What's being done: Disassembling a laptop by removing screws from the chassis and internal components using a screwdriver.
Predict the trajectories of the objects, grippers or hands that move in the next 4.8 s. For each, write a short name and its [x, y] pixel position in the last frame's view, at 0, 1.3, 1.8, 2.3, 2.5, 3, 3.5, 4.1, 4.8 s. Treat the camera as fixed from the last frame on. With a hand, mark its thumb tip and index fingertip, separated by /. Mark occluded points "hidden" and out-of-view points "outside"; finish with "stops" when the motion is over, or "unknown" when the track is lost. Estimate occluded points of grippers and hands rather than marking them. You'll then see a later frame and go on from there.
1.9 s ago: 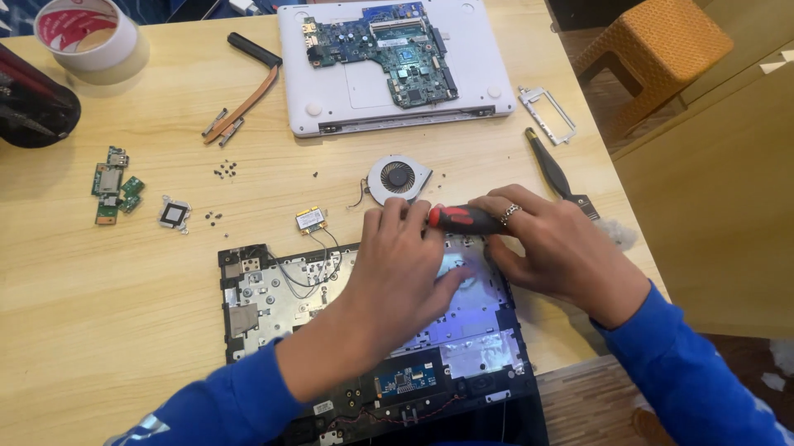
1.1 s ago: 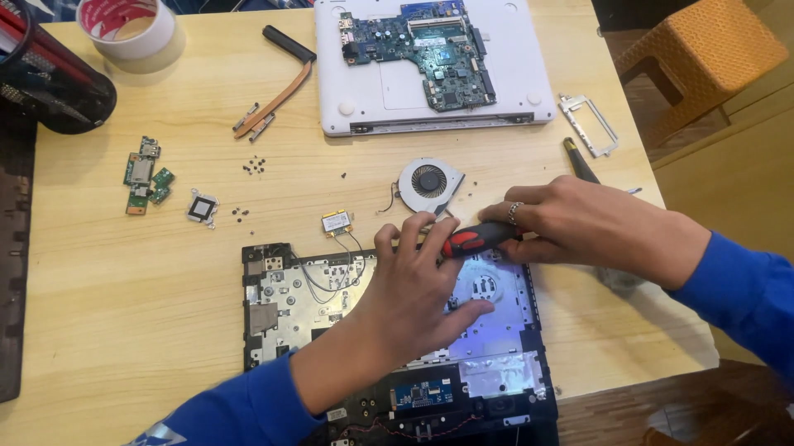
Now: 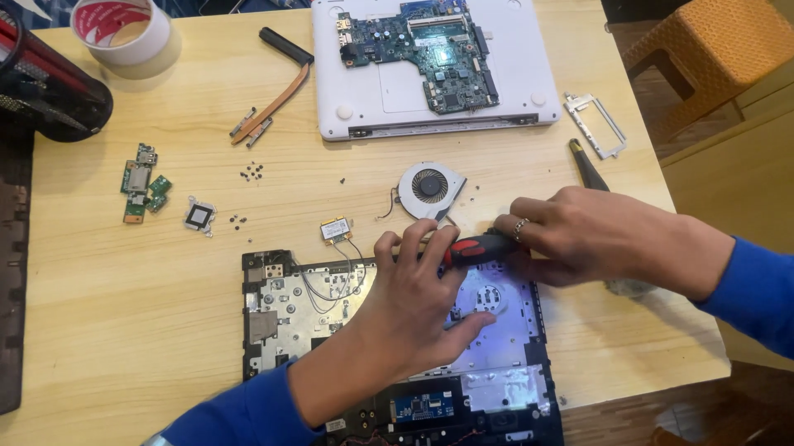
red and black screwdriver: [491, 248] [522, 259] [558, 270] [594, 299] [580, 308] [586, 304] [567, 288] [561, 283] [593, 277]
black laptop chassis with metal plate: [397, 351] [397, 349] [385, 348] [385, 346] [382, 346] [383, 345] [381, 349] [381, 348] [376, 354]
left hand: [494, 321]/[453, 279] [497, 337]/[476, 265] [493, 319]/[488, 258] [500, 262]/[503, 278] [512, 271]/[500, 282] [522, 267]/[504, 284] [523, 316]/[505, 247] [522, 309]/[498, 262] [548, 227]/[494, 276]
right hand: [504, 271]/[494, 236] [535, 287]/[500, 239] [545, 281]/[531, 243] [565, 299]/[559, 274] [538, 311]/[548, 314] [552, 303]/[550, 306] [529, 292]/[579, 235] [527, 288]/[568, 231] [542, 289]/[596, 219]

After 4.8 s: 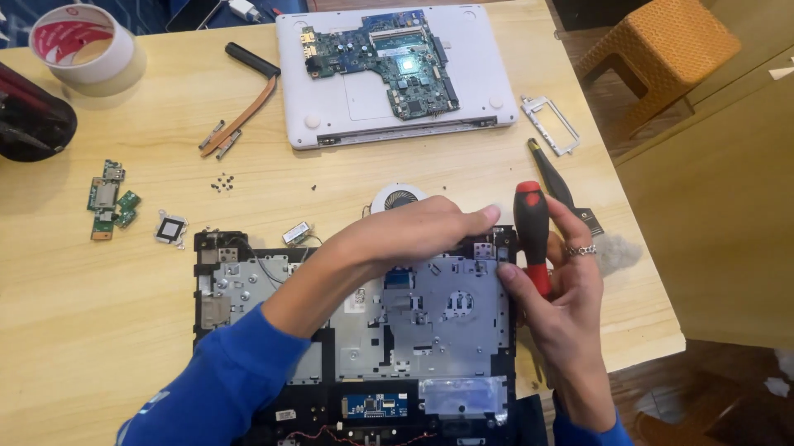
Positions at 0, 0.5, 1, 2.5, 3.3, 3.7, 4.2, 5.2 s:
red and black screwdriver: [535, 242] [512, 226] [499, 208] [423, 208] stops
black laptop chassis with metal plate: [354, 341] [359, 344] [337, 342] [313, 351] [325, 361] [325, 340] [299, 339] [308, 327]
left hand: [501, 209]/[458, 258] [503, 243]/[438, 243] [471, 272]/[464, 238] [471, 235]/[413, 244] [463, 237]/[413, 262] [445, 250]/[445, 228] [430, 253]/[388, 254] [434, 251]/[405, 245]
right hand: [501, 266]/[543, 200] [507, 244]/[501, 219] [502, 245]/[487, 200] [437, 314]/[492, 257] [455, 278]/[455, 229] [463, 252]/[464, 226] [464, 198]/[439, 223] [468, 213]/[448, 225]

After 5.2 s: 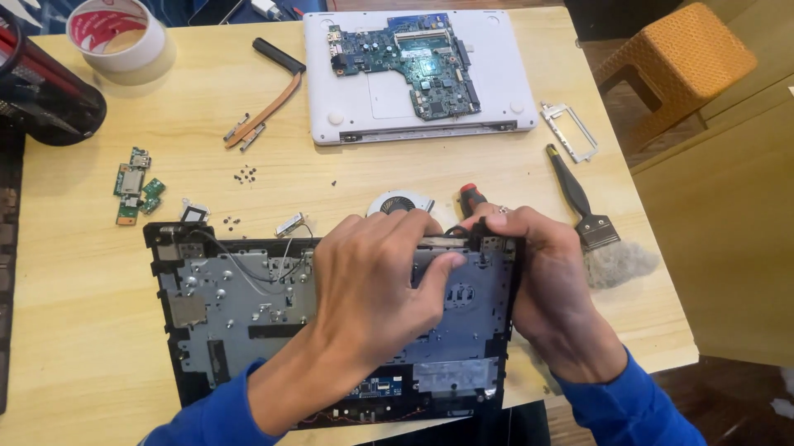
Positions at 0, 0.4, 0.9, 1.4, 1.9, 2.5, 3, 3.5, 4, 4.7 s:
red and black screwdriver: [473, 199] [473, 199] [473, 199] [535, 202] [615, 160] [624, 174] [635, 197] [624, 198] [619, 202] [609, 214]
black laptop chassis with metal plate: [337, 325] [335, 320] [335, 329] [329, 344] [330, 345] [330, 339] [330, 339] [330, 339] [330, 339] [331, 346]
tiny black screw: hidden hidden hidden [459, 196] [459, 196] [459, 206] [460, 217] [456, 218] [455, 219] hidden
left hand: [458, 255]/[429, 248] [450, 255]/[433, 235] [471, 236]/[441, 239] [453, 264]/[418, 263] [445, 273]/[416, 259] [433, 193]/[446, 199] [452, 205]/[452, 226] [452, 209]/[452, 232] [453, 215]/[452, 227] [460, 301]/[447, 249]
right hand: [493, 218]/[472, 230] [480, 225]/[471, 231] [473, 208]/[452, 204] [514, 204]/[534, 180] [635, 140]/[678, 129] [663, 156]/[735, 141] [712, 190]/[681, 175] [699, 189]/[702, 171] [686, 195]/[716, 166] [643, 194]/[688, 163]

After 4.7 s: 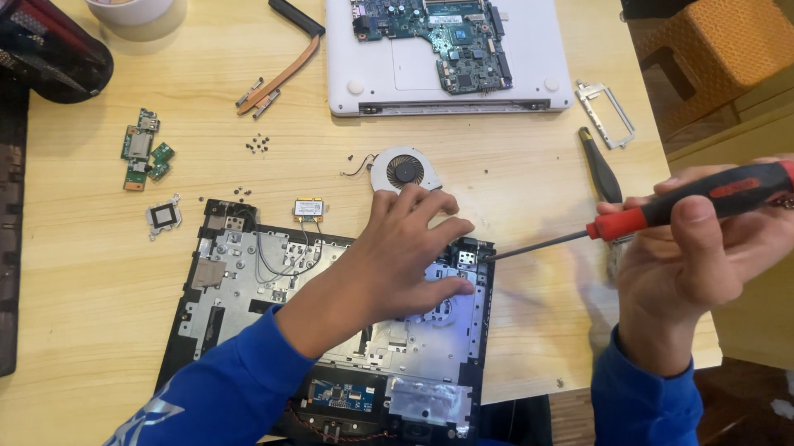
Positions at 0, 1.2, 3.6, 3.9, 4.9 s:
red and black screwdriver: [651, 214] [607, 200] [549, 197] stops
black laptop chassis with metal plate: [333, 331] [321, 329] [359, 352] [349, 334] [349, 329]
left hand: [470, 293]/[461, 237] [474, 419]/[476, 340] unknown
right hand: [691, 193]/[750, 160] [609, 160]/[664, 140] [556, 290]/[524, 260] [532, 284]/[518, 252] [512, 261]/[498, 224]

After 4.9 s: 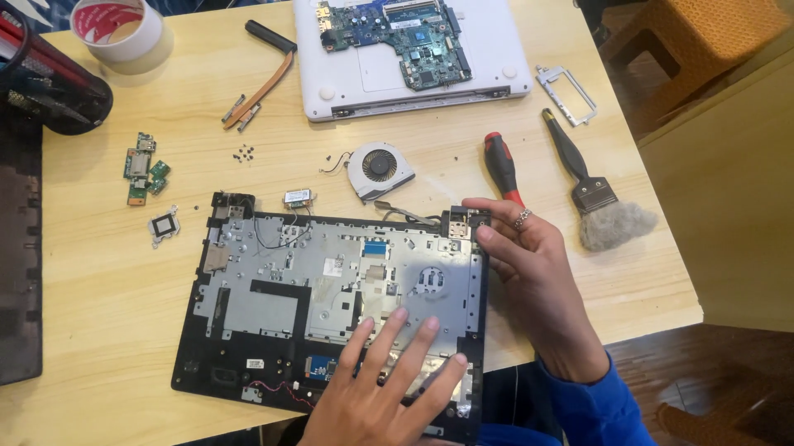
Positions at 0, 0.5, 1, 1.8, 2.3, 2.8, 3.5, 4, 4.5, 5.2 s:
black laptop chassis with metal plate: [335, 310] [345, 309] [346, 309] [335, 294] [332, 294] [336, 288] [335, 288] [337, 291] [332, 298] [318, 293]
left hand: [467, 429]/[461, 361] [472, 424]/[475, 359] outside/[481, 353] [469, 433]/[453, 310] [434, 221]/[434, 187] [456, 246]/[457, 193] [456, 242]/[459, 195] [447, 216]/[451, 197] [439, 220]/[440, 232] [428, 211]/[426, 221]
right hand: [476, 233]/[464, 204] [487, 226]/[476, 214] [487, 230]/[477, 211] [465, 232]/[461, 197] [458, 231]/[460, 195] [467, 232]/[477, 190] [466, 221]/[471, 192] [481, 215]/[477, 196] [459, 222]/[457, 203] [450, 226]/[468, 208]

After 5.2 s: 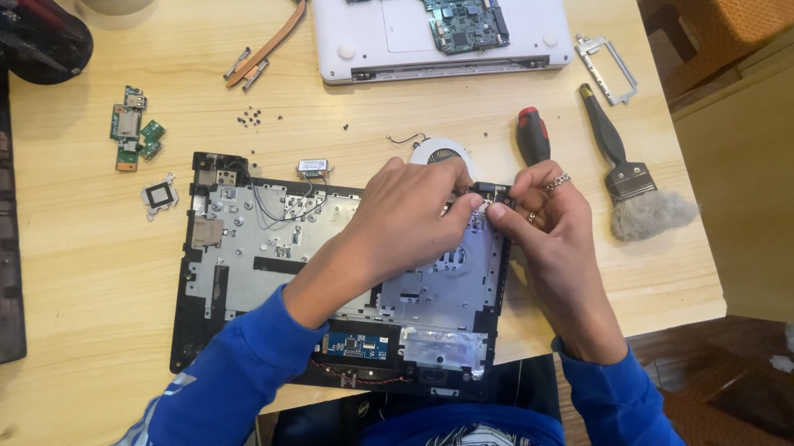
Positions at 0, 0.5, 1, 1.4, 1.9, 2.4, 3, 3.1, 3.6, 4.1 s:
red and black screwdriver: [533, 139] [542, 157] [686, 136] [652, 103] [613, 92] [664, 125] [653, 117] [645, 117] [669, 117] [666, 121]
left hand: [468, 193]/[462, 203] [472, 199]/[458, 198] [485, 221]/[477, 193] [519, 251]/[481, 186] [503, 226]/[467, 209] [475, 188]/[460, 215] [462, 194]/[466, 207] [467, 189]/[466, 209] [489, 209]/[469, 196] [485, 232]/[482, 208]
right hand: [489, 210]/[510, 192] [534, 169]/[558, 140] [728, 120]/[712, 93] [669, 17]/[706, 52] [589, 46]/[640, 58] [624, 74]/[666, 100] [625, 63]/[661, 96] [627, 62]/[660, 94] [628, 66]/[678, 91] [639, 63]/[686, 92]

